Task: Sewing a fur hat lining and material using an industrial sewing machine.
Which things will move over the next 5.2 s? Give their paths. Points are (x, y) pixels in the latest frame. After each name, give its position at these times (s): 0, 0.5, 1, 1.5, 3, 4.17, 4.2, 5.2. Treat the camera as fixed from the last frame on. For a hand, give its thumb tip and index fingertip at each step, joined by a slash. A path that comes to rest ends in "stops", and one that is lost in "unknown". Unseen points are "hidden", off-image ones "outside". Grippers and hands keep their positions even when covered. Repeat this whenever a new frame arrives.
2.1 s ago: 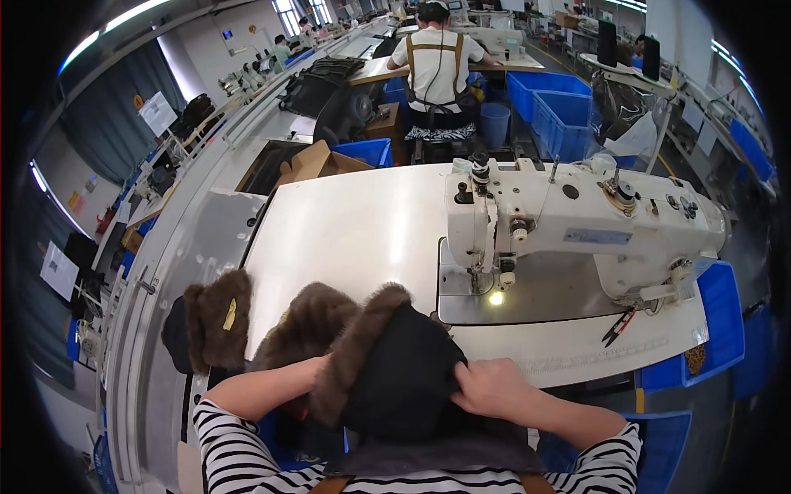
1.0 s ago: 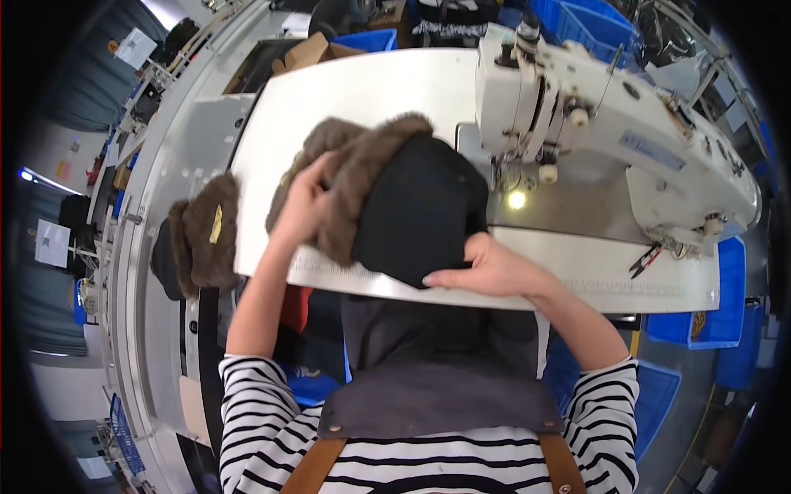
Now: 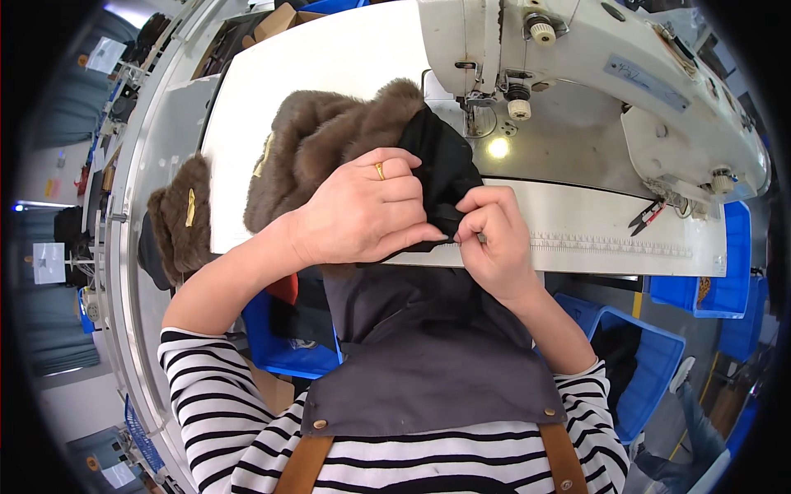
brown fur hat with black lining: (358, 167) (357, 168) (356, 162) (360, 153) (336, 148) (352, 141) (353, 140) (346, 134)
left hand: (427, 233)/(419, 223) (432, 210)/(447, 198) (436, 197)/(445, 191) (443, 193)/(456, 184) (460, 177)/(460, 148) (450, 190)/(464, 174) (452, 189)/(461, 170) (447, 191)/(464, 166)
right hand: (464, 224)/(469, 228) (471, 226)/(477, 230) (470, 224)/(474, 217) (485, 212)/(489, 204) (465, 166)/(466, 164) (464, 146)/(472, 155) stops

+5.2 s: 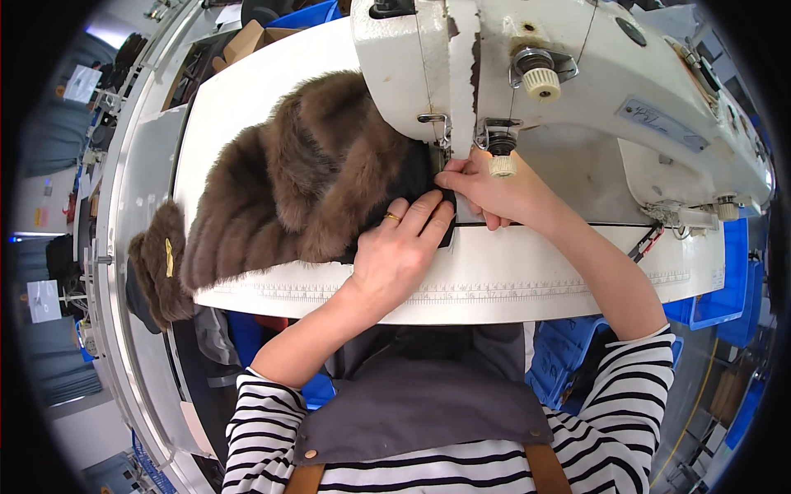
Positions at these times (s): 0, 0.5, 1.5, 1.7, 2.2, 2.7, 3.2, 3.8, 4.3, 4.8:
brown fur hat with black lining: (315, 179) (310, 175) (306, 166) (307, 163) (302, 178) (306, 168) (309, 158) (300, 158) (297, 153) (316, 170)
left hand: (428, 234)/(445, 206) (427, 223)/(444, 197) (419, 193)/(434, 177) (421, 205)/(438, 177) (426, 199)/(434, 188) (435, 197)/(442, 183) (408, 197)/(428, 172) (395, 178)/(410, 155) (396, 168)/(403, 154) (420, 205)/(427, 188)
right hand: (448, 177)/(458, 188) (477, 200)/(461, 188) (464, 238)/(448, 213) (463, 242)/(448, 216) (471, 244)/(458, 220) (480, 212)/(482, 205) (467, 197)/(462, 189) (469, 199)/(447, 182) (472, 194)/(447, 174) (478, 217)/(453, 202)

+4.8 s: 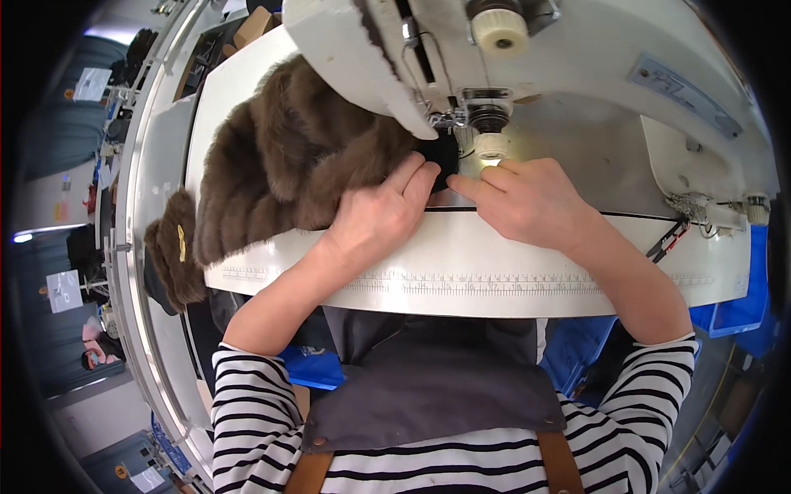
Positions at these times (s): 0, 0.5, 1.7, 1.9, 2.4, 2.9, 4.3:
brown fur hat with black lining: (315, 154) (315, 144) (320, 144) (323, 145) (311, 139) (303, 138) (320, 144)
left hand: (425, 187)/(431, 169) (431, 185)/(434, 159) (436, 193)/(451, 166) (445, 188)/(457, 166) (429, 181)/(443, 160) (427, 167)/(436, 151) (378, 71)/(412, 53)
right hand: (487, 200)/(458, 184) (489, 193)/(463, 178) (496, 202)/(470, 192) (497, 195)/(473, 187) (488, 196)/(461, 185) (485, 191)/(474, 184) (453, 177)/(443, 161)

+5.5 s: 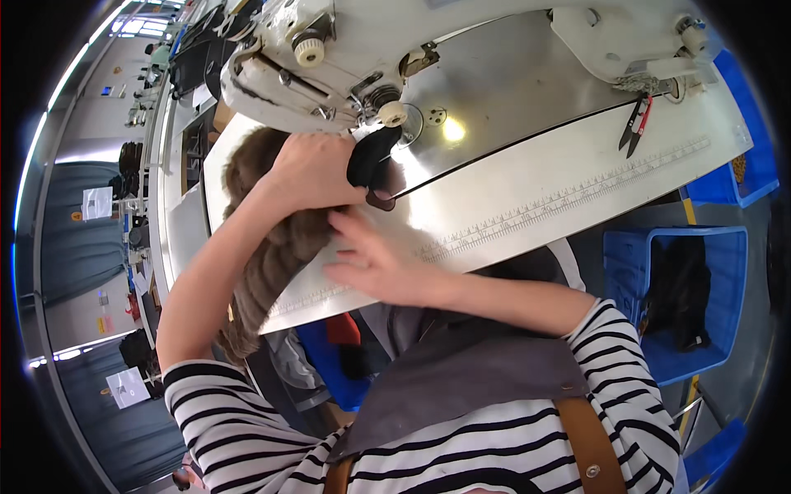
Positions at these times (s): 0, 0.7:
brown fur hat with black lining: (297, 210) (264, 288)
left hand: (357, 193)/(341, 161) (349, 161)/(364, 154)
right hand: (334, 268)/(337, 211) (379, 159)/(382, 160)

